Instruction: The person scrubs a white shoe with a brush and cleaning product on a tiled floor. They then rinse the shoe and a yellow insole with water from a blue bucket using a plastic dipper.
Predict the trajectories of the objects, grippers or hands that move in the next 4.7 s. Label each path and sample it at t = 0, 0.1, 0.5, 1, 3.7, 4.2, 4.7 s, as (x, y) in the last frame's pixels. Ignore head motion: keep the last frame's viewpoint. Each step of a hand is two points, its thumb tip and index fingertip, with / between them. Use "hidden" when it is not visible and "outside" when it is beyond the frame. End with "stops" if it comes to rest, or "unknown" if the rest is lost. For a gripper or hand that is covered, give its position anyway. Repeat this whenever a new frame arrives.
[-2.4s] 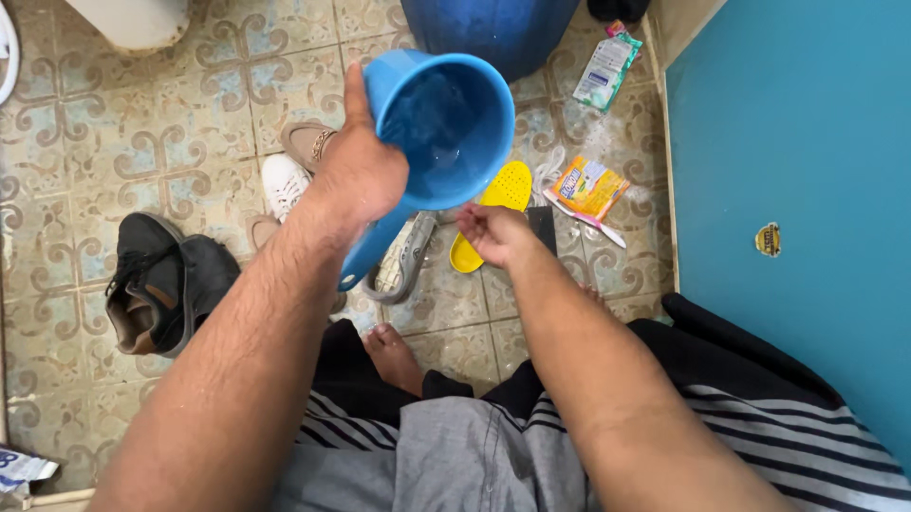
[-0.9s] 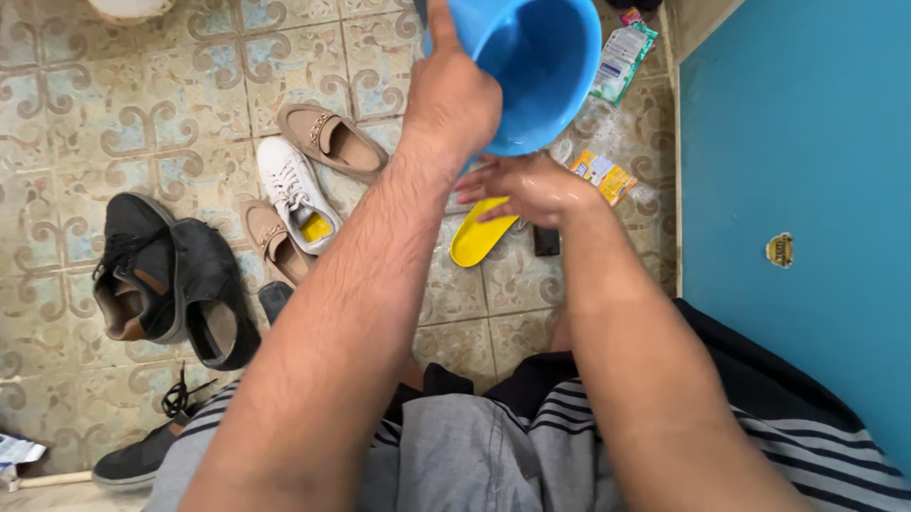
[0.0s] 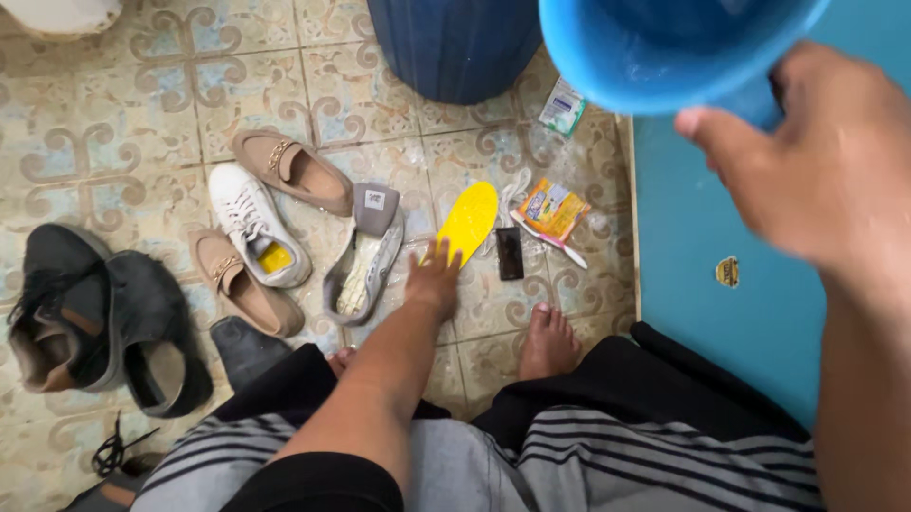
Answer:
blue plastic dipper: (680, 21) (688, 31) (593, 68) (576, 63) hidden hidden outside
yellow insole: (465, 225) (465, 225) (485, 194) hidden (437, 227) (458, 251) (493, 206)
left hand: (449, 287)/(459, 254) (441, 283)/(451, 255) (494, 229)/(480, 232) (483, 208)/(478, 202) (452, 251)/(463, 225) (458, 249)/(446, 229) (482, 196)/(488, 195)
right hand: (687, 118)/(725, 121) (682, 136)/(719, 136) (628, 177)/(688, 148) (633, 179)/(705, 145) outside outside outside

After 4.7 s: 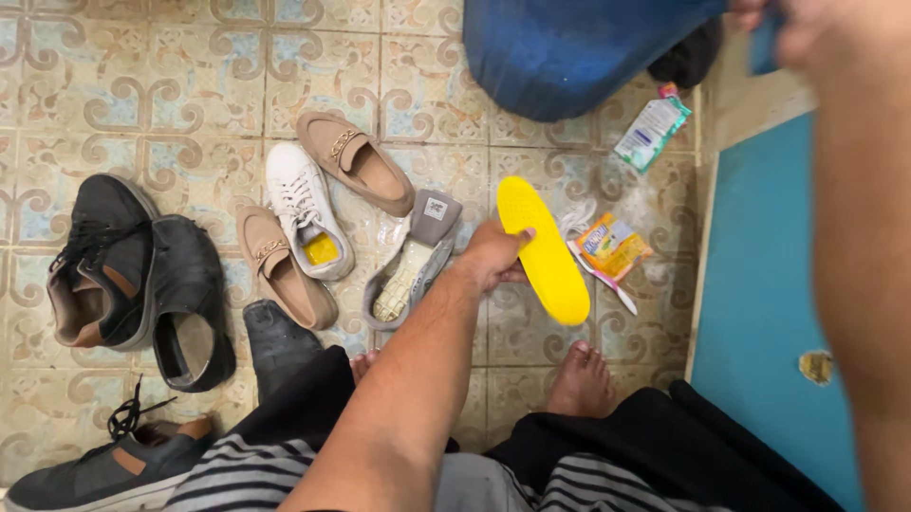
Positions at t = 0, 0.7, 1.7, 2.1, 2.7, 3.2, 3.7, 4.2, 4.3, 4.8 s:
blue plastic dipper: (764, 36) (501, 76) (744, 187) (681, 221) (672, 266) (696, 252) (787, 236) (817, 231) (820, 227) (877, 213)
yellow insole: (542, 250) (532, 274) (479, 316) (479, 309) (488, 324) (542, 305) (530, 309) (513, 291) (521, 280) (551, 258)
left hand: (529, 233)/(535, 232) (488, 198)/(525, 208) (472, 328)/(480, 304) (467, 311)/(468, 295) (492, 301)/(468, 258) (522, 276)/(514, 242) (519, 283)/(516, 252) (516, 278)/(518, 258) (528, 281)/(532, 265) (528, 260)/(543, 253)
right hand: (748, 12)/(758, 39) (470, 203)/(474, 214) (782, 314)/(833, 354) (755, 350)/(801, 328) (773, 389)/(807, 350) (797, 385)/(838, 346) (855, 388)/outside (876, 394)/outside (870, 386)/outside (910, 342)/outside

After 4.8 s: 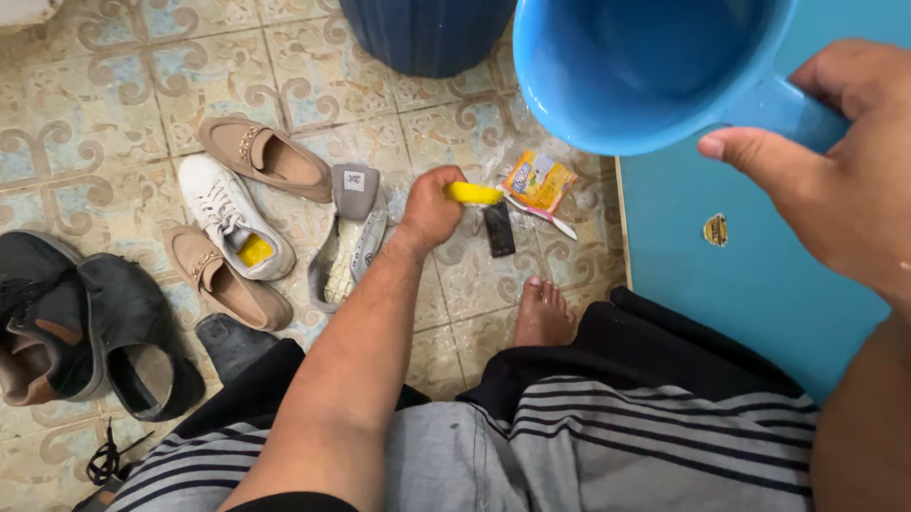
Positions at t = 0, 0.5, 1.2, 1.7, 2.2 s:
blue plastic dipper: (655, 43) (660, 47) (674, 40) (619, 51) (611, 76)
yellow insole: (473, 193) (485, 189) (464, 185) (292, 60) (34, 150)
left hand: (452, 200)/(464, 190) (483, 194)/(497, 185) (462, 217)/(464, 194) (298, 77)/(287, 36) (44, 178)/(30, 156)
right hand: (704, 143)/(769, 132) (706, 145)/(782, 127) (715, 124)/(770, 115) (677, 145)/(740, 134) (659, 158)/(693, 149)

